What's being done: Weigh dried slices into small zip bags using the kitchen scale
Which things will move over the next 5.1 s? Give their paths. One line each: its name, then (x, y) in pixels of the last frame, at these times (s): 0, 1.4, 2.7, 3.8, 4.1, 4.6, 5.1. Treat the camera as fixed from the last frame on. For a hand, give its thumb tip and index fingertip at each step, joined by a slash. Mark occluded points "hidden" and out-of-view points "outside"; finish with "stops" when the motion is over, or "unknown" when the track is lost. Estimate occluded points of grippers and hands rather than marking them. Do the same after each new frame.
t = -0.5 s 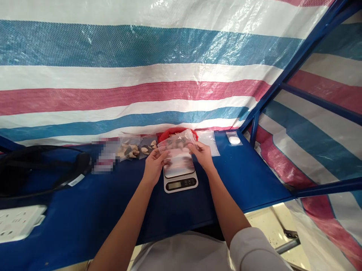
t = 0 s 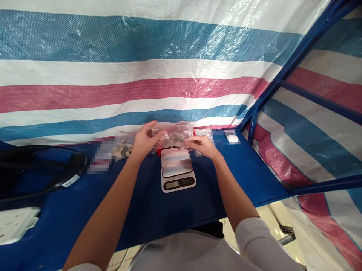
empty clear zip bag: (173, 135) (177, 158) (198, 149) (204, 141) stops
right hand: (185, 143)/(182, 144) (182, 144)/(181, 142) (206, 135)/(205, 136) (203, 140)/(199, 137) (203, 140)/(198, 138) (200, 141)/(194, 137) (192, 151)/(187, 147)

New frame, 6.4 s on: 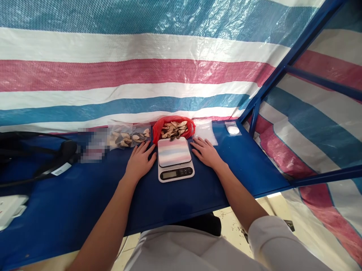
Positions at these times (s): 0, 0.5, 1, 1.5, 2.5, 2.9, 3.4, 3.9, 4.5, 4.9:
clear zip bag for dried slices: (141, 135) (141, 135) (141, 135) (141, 132) (143, 133) (161, 136) (166, 138) (165, 141) (162, 143) (161, 143)
left hand: (155, 153)/(155, 145) (155, 153)/(155, 145) (152, 150)/(154, 143) (144, 143)/(149, 132) (146, 132)/(142, 127) (155, 137)/(152, 131) (158, 139)/(156, 133) (151, 138)/(148, 132) (168, 130)/(166, 138) (168, 129)/(166, 136)
right hand: (193, 150)/(190, 143) (193, 150)/(190, 143) (193, 148)/(189, 143) (192, 146)/(188, 142) (188, 140)/(182, 135) (177, 133)/(175, 126) (177, 133)/(175, 129) (176, 135)/(175, 132) (169, 136)/(166, 134) (168, 136)/(164, 135)

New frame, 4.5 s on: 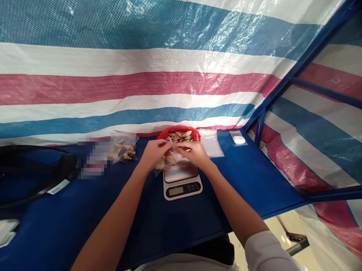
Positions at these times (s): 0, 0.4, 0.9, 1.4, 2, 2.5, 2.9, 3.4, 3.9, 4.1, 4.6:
left hand: (175, 142)/(173, 150) (175, 141)/(173, 149) (175, 142)/(174, 148) (176, 143)/(175, 149) (177, 144)/(175, 149) (176, 147)/(174, 151) (174, 147)/(173, 151) (174, 145)/(170, 150) (168, 145)/(164, 149) (166, 146)/(160, 149) (171, 154)/(169, 139)

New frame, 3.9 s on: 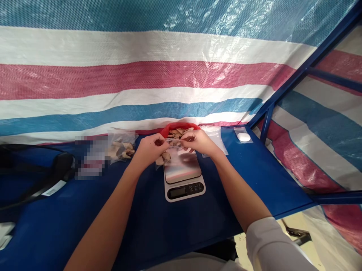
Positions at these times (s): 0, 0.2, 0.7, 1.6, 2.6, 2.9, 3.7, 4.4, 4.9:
clear zip bag for dried slices: (171, 154) (171, 153) (170, 150) (171, 150) (169, 133) (166, 126) (169, 122) stops
left hand: (169, 144)/(164, 148) (166, 145)/(160, 148) (173, 154)/(170, 137) (170, 152)/(167, 149) (165, 136)/(160, 131) (164, 128)/(159, 124) (167, 121)/(161, 116) (164, 119)/(160, 114) (166, 113)/(163, 114)
right hand: (182, 144)/(178, 145) (183, 143)/(180, 144) (181, 142)/(178, 144) (178, 139)/(175, 140) (180, 125)/(180, 125) (181, 121)/(181, 122) (185, 120)/(184, 121) (184, 123)/(183, 124) (183, 123)/(181, 124)

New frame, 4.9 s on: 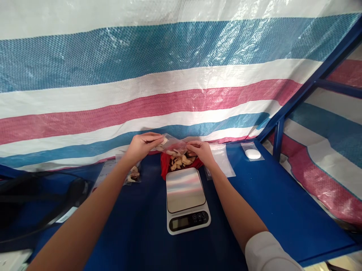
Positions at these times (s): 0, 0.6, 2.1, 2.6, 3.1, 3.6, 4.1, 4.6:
left hand: (167, 140)/(166, 139) (168, 141)/(165, 139) (162, 135)/(161, 136) (162, 136)/(162, 137) (162, 139)/(161, 140) (157, 136)/(157, 136) (159, 139)/(158, 140) (158, 139)/(158, 140)

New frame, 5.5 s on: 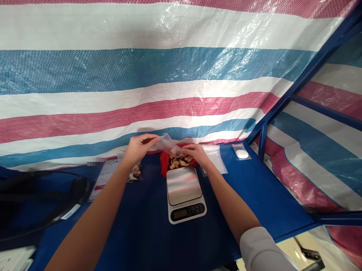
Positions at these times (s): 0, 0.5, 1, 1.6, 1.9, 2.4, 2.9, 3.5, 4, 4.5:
clear zip bag for dried slices: (167, 145) (167, 144) (169, 146) (180, 161) (182, 167) (178, 179) (184, 181) (185, 182) (195, 179) (214, 160)
left hand: (162, 140)/(160, 139) (160, 137)/(159, 138) (162, 145)/(159, 138) (168, 158)/(167, 156) (170, 165)/(168, 162) (176, 169)/(174, 165) (180, 165)/(181, 167) (180, 168)/(180, 168) (187, 164)/(188, 165) (217, 175)/(219, 172)
right hand: (180, 150)/(179, 151) (181, 148)/(180, 147) (184, 146)/(182, 146) (193, 160)/(192, 154) (195, 163)/(193, 159) (194, 170)/(192, 166) (193, 164)/(191, 159) (188, 167)/(187, 166) (204, 161)/(203, 159) (218, 146)/(216, 145)

